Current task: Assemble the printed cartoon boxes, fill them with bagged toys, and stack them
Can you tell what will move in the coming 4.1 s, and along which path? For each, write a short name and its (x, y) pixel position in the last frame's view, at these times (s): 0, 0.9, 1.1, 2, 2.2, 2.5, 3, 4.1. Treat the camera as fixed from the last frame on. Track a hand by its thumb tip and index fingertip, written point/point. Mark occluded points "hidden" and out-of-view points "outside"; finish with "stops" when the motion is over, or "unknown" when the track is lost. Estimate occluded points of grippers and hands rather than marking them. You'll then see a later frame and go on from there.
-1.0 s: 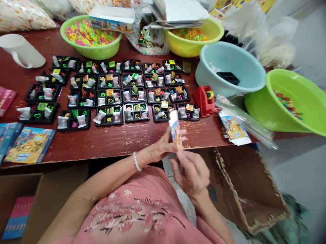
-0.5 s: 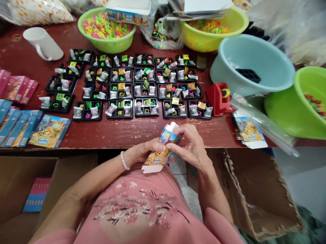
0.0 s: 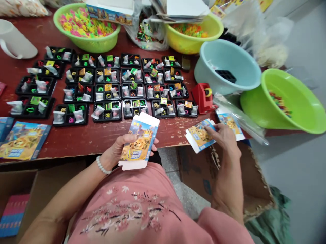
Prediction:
blue and yellow cartoon box: (139, 142) (129, 135) (126, 137) (117, 145) (112, 154) (119, 144) (120, 150) (115, 164)
left hand: (137, 138)/(153, 137) (135, 141)/(126, 131) (128, 143)/(125, 135) (124, 161)/(125, 136) (123, 160)/(123, 138) (124, 149)/(123, 149) (118, 150)/(120, 144) (105, 151)/(107, 147)
right hand: (206, 126)/(212, 130) (132, 137)/(141, 139) (126, 138)/(134, 140) (113, 154)/(118, 151) (114, 153)/(117, 153) (117, 144)/(121, 145) (129, 138)/(127, 136) (124, 143)/(124, 138)

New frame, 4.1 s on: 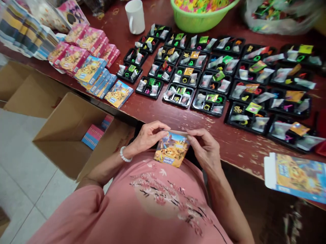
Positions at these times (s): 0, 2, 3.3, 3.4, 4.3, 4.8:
blue and yellow cartoon box: (172, 148) (178, 155) (180, 151) (180, 152) (174, 128) (178, 127)
left hand: (170, 133)/(170, 130) (181, 141)/(179, 139) (177, 145)/(182, 136) (177, 147)/(188, 140) (156, 121)/(165, 122) (174, 144)/(180, 111)

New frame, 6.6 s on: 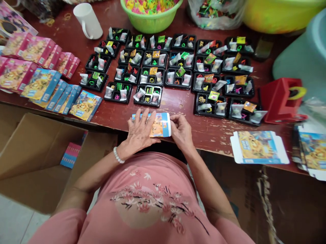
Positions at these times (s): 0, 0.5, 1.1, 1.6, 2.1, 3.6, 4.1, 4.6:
blue and yellow cartoon box: (152, 125) (149, 133) (149, 148) (149, 154) (149, 155) (165, 125) (165, 126) (172, 124)
left hand: (157, 140)/(155, 112) (151, 144)/(154, 127) (138, 150)/(125, 133) (138, 143)/(132, 139) (141, 141)/(139, 140) (163, 124)/(166, 122) (163, 128)/(166, 126) (165, 126)/(168, 126)
right hand: (168, 120)/(169, 120) (160, 133)/(157, 121) (154, 146)/(163, 130) (158, 142)/(161, 137) (153, 142)/(159, 143) (297, 111)/(297, 115) (292, 121)/(303, 124) unknown

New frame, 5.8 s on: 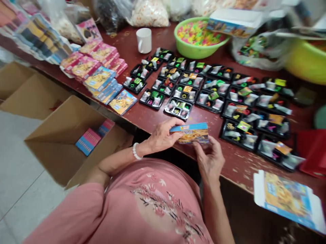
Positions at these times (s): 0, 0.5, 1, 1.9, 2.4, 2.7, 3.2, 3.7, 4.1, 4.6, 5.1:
blue and yellow cartoon box: (192, 134) (157, 117) (122, 101) stops
blue and yellow cartoon box: (288, 199) (288, 199) (254, 186) (198, 148) (201, 137) (210, 149) (206, 143) (205, 147) (197, 152) (199, 160) (196, 168)
right hand: (193, 140)/(202, 133) (220, 164)/(241, 155) (244, 212)/(239, 191) (199, 150)/(207, 153) (202, 139)/(210, 138) (196, 155)/(198, 157) (213, 147)/(226, 129) (217, 148)/(208, 140) (211, 148)/(216, 139) (210, 157)/(211, 151) (210, 159)/(209, 162)

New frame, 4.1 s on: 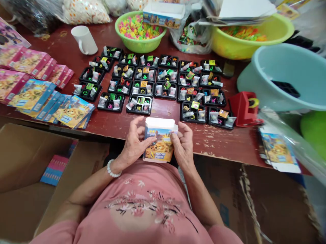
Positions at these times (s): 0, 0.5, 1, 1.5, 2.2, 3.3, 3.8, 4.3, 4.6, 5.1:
blue and yellow cartoon box: (159, 141) (162, 148) (162, 156) (162, 164) (161, 163) (159, 147) (164, 141) (167, 139) stops
left hand: (157, 137)/(145, 119) (159, 143)/(156, 135) (157, 142)/(157, 139) (163, 147)/(160, 146) (160, 145)/(156, 145) (154, 133)/(149, 132) (158, 127)/(152, 126) (164, 132)/(161, 130) (165, 139)/(170, 133) (161, 143)/(172, 137)
right hand: (171, 133)/(176, 123) (174, 141)/(175, 134) (175, 142)/(177, 145) (174, 151)/(176, 151) (173, 151)/(173, 149) (255, 115)/(260, 121) unknown

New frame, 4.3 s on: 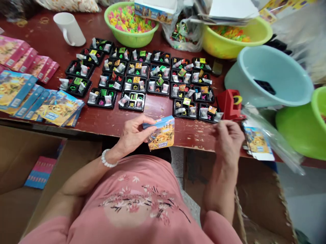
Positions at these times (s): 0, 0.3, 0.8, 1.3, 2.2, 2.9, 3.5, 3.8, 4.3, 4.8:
blue and yellow cartoon box: (160, 133) (162, 135) (163, 133) (149, 130) (119, 121) (129, 121) (128, 118) (129, 118) (135, 121) (137, 121)
black tray of small toys: (132, 102) (132, 102) (132, 102) (132, 102) (132, 99) (155, 111) (154, 112) (152, 113) (150, 121) (144, 118)
left hand: (157, 127)/(155, 125) (158, 133)/(163, 127) (154, 137)/(165, 131) (135, 136)/(136, 124) (123, 136)/(113, 110) (132, 132)/(125, 107) (130, 131)/(126, 106) (130, 132)/(126, 106) (134, 136)/(135, 108) (139, 136)/(139, 113)
right hand: (216, 122)/(217, 125) (163, 133)/(169, 122) (161, 136)/(169, 129) (155, 136)/(161, 127) (132, 109)/(133, 105) (141, 124)/(139, 116) (149, 123)/(156, 102) (147, 123)/(155, 102) (145, 135)/(146, 107) (148, 121)/(152, 122)

